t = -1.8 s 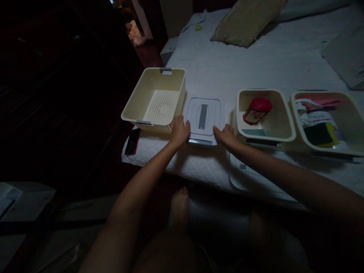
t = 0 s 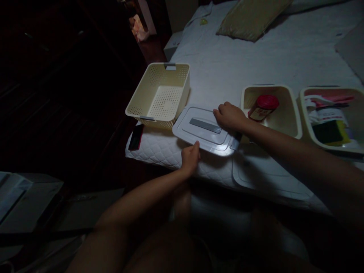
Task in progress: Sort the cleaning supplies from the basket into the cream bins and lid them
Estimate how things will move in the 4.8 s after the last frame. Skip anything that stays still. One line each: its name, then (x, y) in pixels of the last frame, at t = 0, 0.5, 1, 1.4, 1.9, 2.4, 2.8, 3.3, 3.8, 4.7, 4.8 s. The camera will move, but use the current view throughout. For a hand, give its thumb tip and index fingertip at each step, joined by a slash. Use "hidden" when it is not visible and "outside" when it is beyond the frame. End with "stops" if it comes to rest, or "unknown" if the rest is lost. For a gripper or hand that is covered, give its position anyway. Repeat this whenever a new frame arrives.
small cream bin with grey lid: (205, 128) (209, 129) (210, 130) (207, 125) (210, 116) stops
left hand: (198, 139)/(199, 156) (204, 109)/(201, 111) (208, 111)/(205, 111) (204, 106)/(198, 110) (193, 111)/(188, 122) (193, 113)/(192, 124) (194, 116)/(191, 124) (199, 145)/(201, 136) (195, 141)/(200, 137) (203, 145)/(201, 138) (202, 144)/(201, 139)
right hand: (214, 110)/(219, 112) (234, 132)/(243, 142) (226, 142)/(226, 145) (231, 133)/(231, 137) (229, 88)/(233, 89) (221, 91)/(222, 91) (215, 109)/(211, 100) (219, 144)/(214, 137) (219, 141)/(213, 138) (218, 144)/(216, 138) (217, 144)/(216, 139)

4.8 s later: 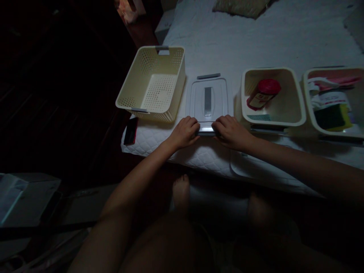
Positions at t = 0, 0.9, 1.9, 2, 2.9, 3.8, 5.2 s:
small cream bin with grey lid: (208, 103) (207, 103) (207, 102) (208, 101) (191, 98) (195, 97) (195, 98)
left hand: (200, 136)/(198, 131) (197, 128)/(197, 127) (199, 124)/(199, 122) (199, 124)/(199, 122) (179, 118)/(179, 117) (182, 116)/(184, 116) (252, 149)/(254, 145)

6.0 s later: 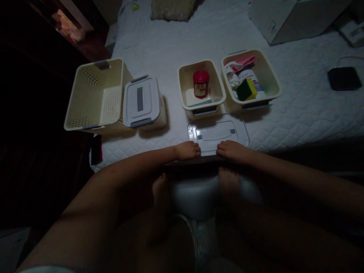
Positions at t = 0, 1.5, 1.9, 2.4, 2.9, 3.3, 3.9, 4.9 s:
grey lid with dark handle: (217, 136) (218, 133) (218, 132) (214, 127) (210, 116) (211, 92) (202, 32) (197, 71)
left hand: (197, 155)/(196, 155) (196, 153)/(195, 152) (196, 150)/(195, 150) (199, 136)/(202, 129) (198, 124)/(197, 125) (182, 99)/(178, 97) (174, 54)/(174, 56) (179, 89)/(175, 87)
right hand: (220, 154)/(220, 154) (223, 150)/(222, 152) (224, 148)/(223, 150) (220, 131)/(221, 132) (211, 113)/(213, 107) (231, 83)/(250, 42) (235, 33)/(239, 38) (219, 60)/(219, 58)

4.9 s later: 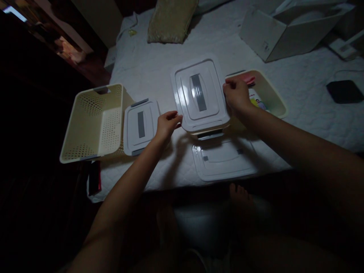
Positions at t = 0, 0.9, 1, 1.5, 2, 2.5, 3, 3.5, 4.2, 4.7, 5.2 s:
grey lid with dark handle: (199, 93) (200, 106) (201, 106) (201, 108) stops
left hand: (183, 116)/(179, 113) (185, 121)/(183, 121) (185, 121)/(183, 121) (186, 124)/(183, 122) (193, 128)/(194, 126) (203, 146)/(203, 136) (198, 140)/(200, 135) stops

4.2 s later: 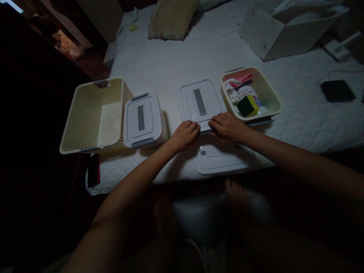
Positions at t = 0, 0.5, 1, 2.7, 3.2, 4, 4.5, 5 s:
cream bin holding a red bottle: hidden hidden hidden (203, 130) (199, 129) (191, 128) (199, 130) (200, 129)
grey lid with dark handle: (200, 102) (200, 103) (201, 103) (193, 94) (195, 103) (194, 108) (198, 107) (198, 106)
left hand: (197, 135)/(199, 129) (198, 134)/(199, 130) (197, 135)/(199, 130) (182, 109)/(182, 115) (204, 120)/(203, 129) (208, 129)/(209, 135) (183, 102)/(184, 103) (184, 98)/(183, 94)
right hand: (211, 133)/(211, 126) (210, 133)/(211, 126) (210, 132)/(210, 127) (212, 89)/(213, 86) (203, 84)/(198, 84) (201, 98)/(197, 91) (208, 119)/(211, 127) (206, 126)/(208, 131)

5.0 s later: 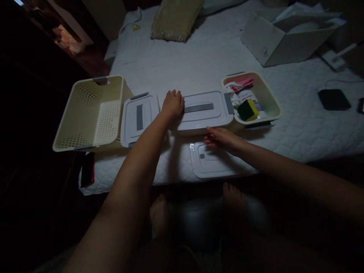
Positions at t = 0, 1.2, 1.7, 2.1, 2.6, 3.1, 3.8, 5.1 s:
cream bin holding a red bottle: (199, 131) (205, 127) (194, 127) (193, 132) (189, 132) (191, 133) (192, 134) hidden
grey lid with dark handle: (198, 108) (197, 95) (190, 96) (188, 103) (184, 102) (186, 103) (187, 105) (189, 109)
left hand: (184, 99)/(184, 95) (167, 101)/(168, 99) (173, 115)/(171, 114) unknown
right hand: (206, 128)/(207, 133) (219, 100)/(216, 101) (202, 94)/(204, 96) (203, 100)/(203, 99) (199, 135)/(193, 128) (200, 133)/(193, 130) (200, 136)/(195, 132) (197, 145)/(197, 137)

